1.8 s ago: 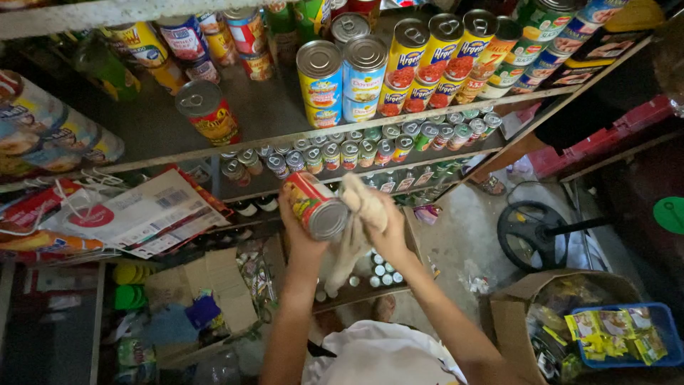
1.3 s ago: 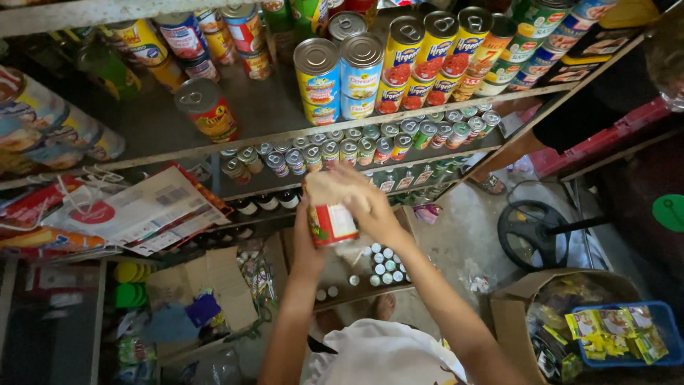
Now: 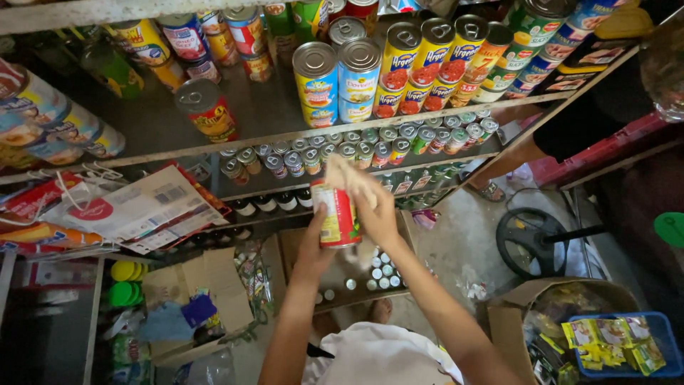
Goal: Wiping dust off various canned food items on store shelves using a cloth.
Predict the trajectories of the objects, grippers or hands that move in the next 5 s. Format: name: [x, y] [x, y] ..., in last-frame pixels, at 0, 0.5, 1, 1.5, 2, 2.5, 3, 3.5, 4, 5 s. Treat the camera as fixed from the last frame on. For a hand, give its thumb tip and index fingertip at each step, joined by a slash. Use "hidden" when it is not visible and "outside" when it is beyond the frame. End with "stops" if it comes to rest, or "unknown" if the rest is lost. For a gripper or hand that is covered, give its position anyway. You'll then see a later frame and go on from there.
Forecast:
beige cloth: [353, 190] [365, 217] [352, 211] [350, 212] [335, 229] [333, 207] [371, 192] [337, 212] [310, 229] [319, 191]
red whole corn can: [337, 215] [340, 217] [340, 218] [333, 212] [317, 210] [339, 248] [345, 233] [305, 197] [291, 200] [269, 105]
left hand: [343, 239]/[326, 207] [345, 238]/[327, 206] [347, 240]/[326, 207] [347, 243]/[316, 206] [340, 246]/[302, 203] [346, 242]/[338, 212] [351, 230]/[334, 203] [282, 185]/[311, 187] [265, 192]/[296, 185] [282, 125]/[259, 84]
right hand: [355, 194]/[351, 176] [363, 195]/[354, 173] [361, 206]/[353, 187] [356, 220]/[352, 202] [352, 241]/[337, 229] [331, 221]/[333, 203] [363, 193]/[371, 194] [318, 253]/[302, 240] [313, 250]/[297, 236] [295, 156]/[294, 108]

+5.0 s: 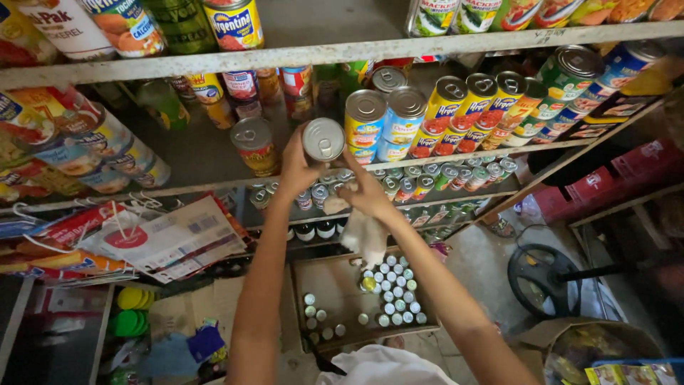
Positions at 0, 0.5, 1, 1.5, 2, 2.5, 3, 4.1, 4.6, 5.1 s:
beige cloth: [362, 228] [360, 226] [340, 221] [362, 214] [394, 243] [416, 273] [430, 231] [386, 257] [408, 274] [383, 232]
red cream corn can: [255, 147] [255, 147] [258, 147] [275, 157] [366, 219] [390, 245] [373, 256] [352, 243] [348, 239] [376, 263]
left hand: [329, 161]/[313, 122] [328, 158]/[316, 120] [285, 159]/[250, 153] [302, 163]/[257, 141] [378, 228]/[357, 197] [411, 263]/[386, 222] [366, 245]/[358, 239] [324, 231]/[351, 220] [315, 227]/[338, 215] [351, 238]/[369, 230]
right hand: [340, 192]/[344, 146] [334, 193]/[341, 150] [334, 177]/[346, 175] [367, 173]/[376, 177] [388, 249]/[382, 238] [412, 266]/[409, 258] [440, 225]/[438, 210] [396, 268]/[392, 259] [417, 255]/[418, 242] [394, 238]/[382, 236]

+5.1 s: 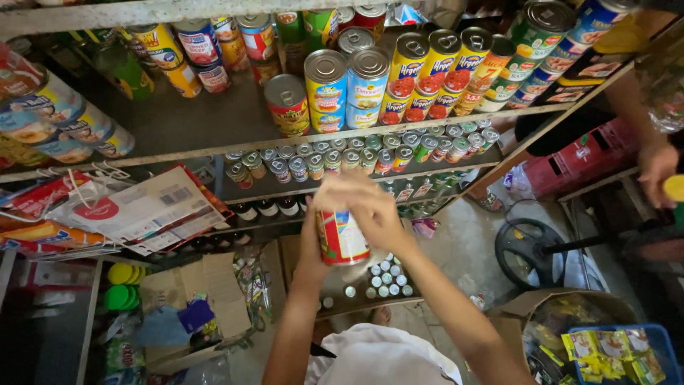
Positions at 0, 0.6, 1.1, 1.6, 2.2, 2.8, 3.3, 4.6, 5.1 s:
beige cloth: [342, 197] [352, 218] [334, 198] [367, 254] [370, 265] [365, 261] [361, 219] [320, 182] [317, 185]
red cream corn can: [342, 231] [338, 229] [332, 214] [334, 201] [341, 214] [338, 221] [330, 214] [283, 66] [283, 70]
left hand: [315, 206]/[334, 199] [331, 217]/[326, 197] [311, 202]/[328, 191] [307, 199]/[323, 185] [346, 223]/[330, 190] [335, 229]/[331, 206] [334, 222]/[327, 199] [297, 89]/[255, 56] [296, 105]/[262, 80]
right hand: [354, 203]/[341, 201] [357, 205]/[341, 191] [355, 217]/[347, 187] [352, 208]/[364, 173] [366, 186]/[355, 184] [357, 165]/[338, 176] [342, 175]/[341, 174] [300, 125]/[302, 81] [299, 139]/[301, 93]

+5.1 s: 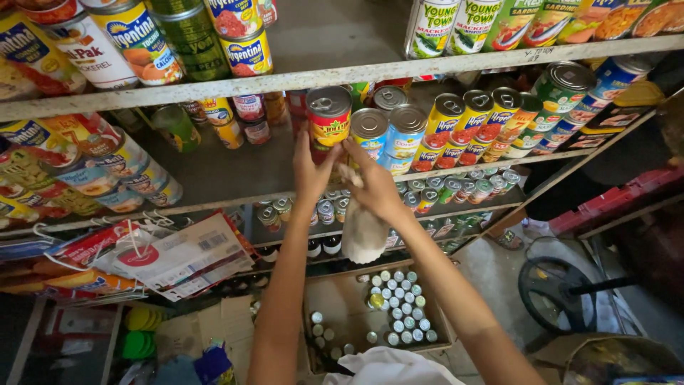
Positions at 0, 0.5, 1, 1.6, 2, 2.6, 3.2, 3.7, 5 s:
beige cloth: [362, 222] [340, 187] [291, 117] [398, 258] [454, 236] [445, 285] [420, 255] [424, 277] [430, 276]
small yellow Argentina can: [233, 16] [233, 16] outside [364, 169] [401, 232] [391, 238] [379, 237] [399, 241] [363, 223]
small yellow Argentina can: [248, 53] [248, 53] [240, 41] [358, 197] [391, 250] [389, 265] [387, 277] [389, 279] [378, 266]
left hand: [339, 148]/[309, 127] [250, 91]/[244, 67] [230, 39]/[220, 12] [380, 192]/[362, 162] [416, 248]/[391, 216] [413, 256]/[389, 224] [380, 249]/[383, 244] [390, 243]/[389, 239] [363, 234]/[369, 226]
right hand: [345, 180]/[349, 139] [308, 102]/[319, 68] [228, 35]/[249, 3] [374, 205]/[377, 166] [468, 193]/[462, 183] [426, 264]/[414, 253] [420, 254]/[410, 223] [410, 231]/[399, 220] [419, 280]/[407, 275]

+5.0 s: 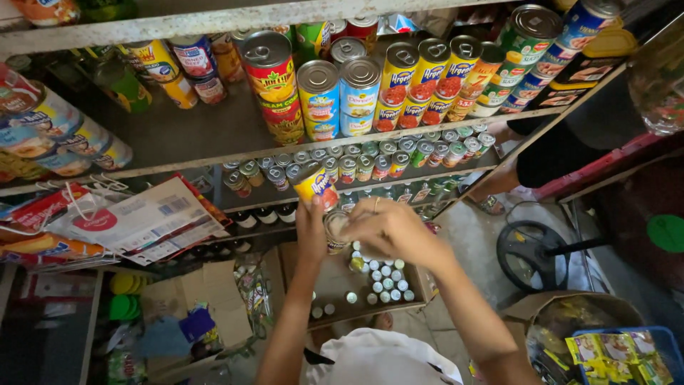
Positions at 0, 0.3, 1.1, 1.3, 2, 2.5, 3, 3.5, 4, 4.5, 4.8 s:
beige cloth: [369, 235] [371, 220] [352, 239] [382, 214] [371, 218] [356, 221] [329, 231] [345, 235] [368, 255] [354, 128] [342, 108]
small yellow Argentina can: [315, 186] [317, 185] [308, 179] [342, 195] [350, 204] [307, 181] [302, 187] [299, 190] [286, 165] outside outside
small yellow Argentina can: [338, 230] [340, 228] [328, 209] [347, 237] [355, 251] [329, 225] [317, 204] [317, 216] [321, 192] outside outside
left hand: [314, 197]/[323, 189] [311, 193]/[330, 189] [296, 185]/[326, 184] [325, 200]/[348, 204] [361, 216]/[362, 205] [295, 182]/[337, 184] [288, 191]/[316, 189] [286, 189]/[317, 190] [281, 177]/[295, 164] outside outside
right hand: [358, 240]/[345, 235] [366, 211]/[359, 199] [352, 240]/[340, 234] [396, 174]/[392, 156] [352, 185]/[349, 179] [350, 198]/[347, 190] [336, 245]/[330, 231] [342, 226]/[352, 211] [318, 227]/[327, 181] [301, 19]/outside outside

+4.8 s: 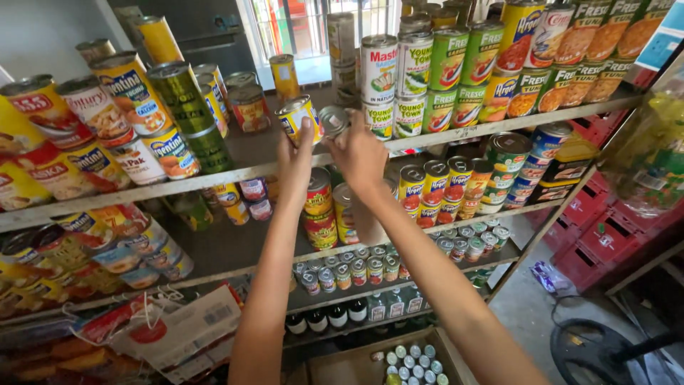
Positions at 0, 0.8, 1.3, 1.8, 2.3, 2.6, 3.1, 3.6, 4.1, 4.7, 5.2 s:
beige cloth: [368, 214] [387, 233] [379, 220] [395, 214] [392, 219] [390, 219] [390, 221] [389, 220] [389, 220] [385, 217] [253, 205]
small yellow Argentina can: [299, 121] [315, 127] [320, 118] [341, 100] stops
small yellow Argentina can: [333, 123] [345, 132] stops
left hand: [305, 123]/[306, 118] [320, 122]/[322, 122] [331, 119]/[328, 132] [347, 104]/[335, 96] [340, 109]/[331, 101] [348, 117]/[336, 103] [343, 117]/[336, 106] [346, 119]/[337, 105] [348, 120]/[336, 104] [315, 125]/[301, 112] [166, 159]/[173, 148]
right hand: [326, 139]/[354, 109] [352, 172]/[360, 137] [362, 158]/[365, 128] [364, 143]/[371, 114] [363, 153]/[369, 109] [363, 159]/[367, 112] [365, 162]/[367, 113] [361, 161]/[366, 112] [362, 162]/[364, 112] [357, 158]/[356, 130] [182, 143]/[202, 111]

